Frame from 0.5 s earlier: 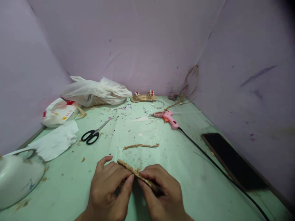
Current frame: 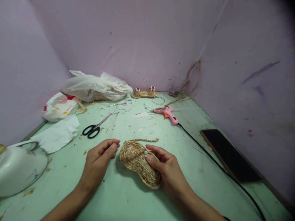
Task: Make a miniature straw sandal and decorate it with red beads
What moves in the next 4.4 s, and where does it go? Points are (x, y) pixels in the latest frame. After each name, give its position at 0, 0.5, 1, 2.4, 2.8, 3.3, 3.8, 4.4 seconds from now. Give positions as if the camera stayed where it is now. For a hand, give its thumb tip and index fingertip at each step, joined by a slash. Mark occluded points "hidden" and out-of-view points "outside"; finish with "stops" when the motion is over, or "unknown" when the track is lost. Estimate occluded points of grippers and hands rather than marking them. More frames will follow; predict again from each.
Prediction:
woven straw sandal sole with a braided strap: (140, 164) (142, 161) (142, 161) (124, 154) (115, 149) (118, 155) stops
pink hot glue gun: (167, 114) (167, 114) (167, 114) (167, 114) (166, 111) (167, 150) (166, 162) (164, 162)
left hand: (117, 145)/(119, 145) (130, 153)/(130, 152) (128, 151)/(130, 146) (116, 147)/(110, 136) (106, 142)/(100, 132) (108, 148)/(104, 138) (109, 151)/(102, 139) (112, 152)/(104, 141)
right hand: (146, 156)/(145, 146) (146, 154)/(148, 149) (145, 155)/(146, 148) (180, 115)/(181, 117) (167, 114)/(168, 115) (170, 165)/(163, 155) (165, 172)/(160, 163) (164, 172)/(158, 166)

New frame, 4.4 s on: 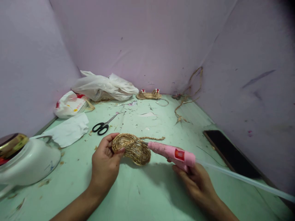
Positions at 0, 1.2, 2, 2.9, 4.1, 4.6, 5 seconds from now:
pink hot glue gun: (175, 155) (174, 157) (181, 153) (177, 159) stops
left hand: (127, 145)/(118, 135) (129, 147)/(121, 138) (128, 149)/(122, 138) (128, 149)/(123, 140) (128, 149)/(121, 139) stops
right hand: (174, 165)/(167, 161) (172, 167)/(167, 158) (175, 165)/(168, 156) (175, 168)/(168, 161) (176, 168)/(170, 152) (176, 169)/(168, 152) (177, 170)/(167, 161)

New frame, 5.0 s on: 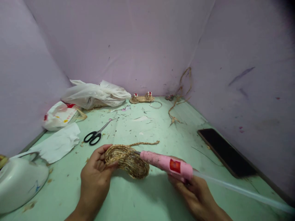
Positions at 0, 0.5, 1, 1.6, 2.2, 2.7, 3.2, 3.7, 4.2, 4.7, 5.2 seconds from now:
woven straw sandal sole with a braided strap: (127, 160) (131, 162) (150, 153) (147, 162) (146, 165) (142, 160) (139, 165) (148, 165) (146, 163) stops
pink hot glue gun: (170, 166) (176, 127) (170, 135) stops
left hand: (119, 158)/(110, 148) (122, 157)/(114, 148) (154, 157)/(161, 139) (137, 171)/(134, 175) (136, 175)/(137, 177) (141, 174)/(138, 173) (138, 178)/(144, 170) (144, 181)/(145, 173) (141, 179)/(147, 177) stops
right hand: (170, 177)/(160, 169) (174, 134)/(175, 137) (153, 160)/(147, 148) (158, 163)/(149, 153) (162, 166)/(155, 168) (159, 155)/(152, 137) (160, 165)/(160, 161) (163, 170)/(159, 167) (151, 173)/(149, 173) (157, 159)/(151, 158) (152, 173)/(152, 173)

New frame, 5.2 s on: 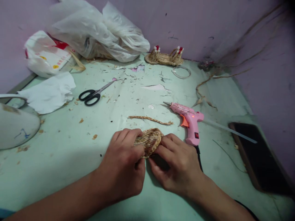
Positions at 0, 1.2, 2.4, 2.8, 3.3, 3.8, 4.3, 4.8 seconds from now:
pink hot glue gun: (189, 117) (189, 117) (189, 117) (189, 117) (189, 117) (189, 117) (189, 117) (231, 119)
left hand: (138, 159)/(143, 159) (135, 166)/(150, 153) (137, 154)/(144, 143) (135, 151)/(140, 150) (136, 151)/(141, 149) (136, 150)/(142, 143) stops
right hand: (153, 156)/(152, 155) (154, 164)/(151, 156) (153, 157)/(150, 153) (153, 153)/(151, 153) (154, 150)/(152, 153) (186, 137)/(188, 145) (191, 121)/(199, 143) (213, 139)/(221, 142)

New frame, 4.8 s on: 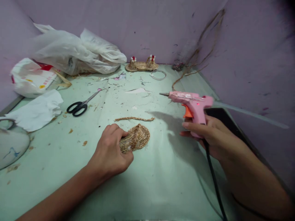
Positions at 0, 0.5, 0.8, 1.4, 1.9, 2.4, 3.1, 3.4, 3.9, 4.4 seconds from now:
pink hot glue gun: (194, 106) (181, 153) (174, 153) (173, 153) (174, 153) (186, 108) (171, 105) stops
right hand: (183, 124)/(190, 125) (182, 169)/(174, 168) (177, 171)/(168, 160) (174, 170)/(169, 163) (175, 170)/(171, 168) (185, 113)/(182, 120) (141, 150)/(136, 149) (150, 136)/(144, 134) (140, 152)/(138, 151) (140, 152)/(139, 152)

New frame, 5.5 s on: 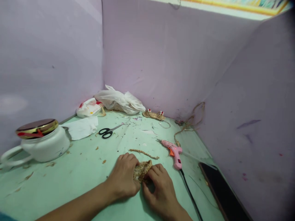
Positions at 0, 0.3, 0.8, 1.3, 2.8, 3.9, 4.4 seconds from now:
right hand: (147, 184)/(145, 183) (148, 184)/(145, 181) (148, 183)/(146, 181) (148, 182)/(146, 182) (144, 182)/(144, 179) (146, 183)/(140, 173) (144, 183)/(138, 173)

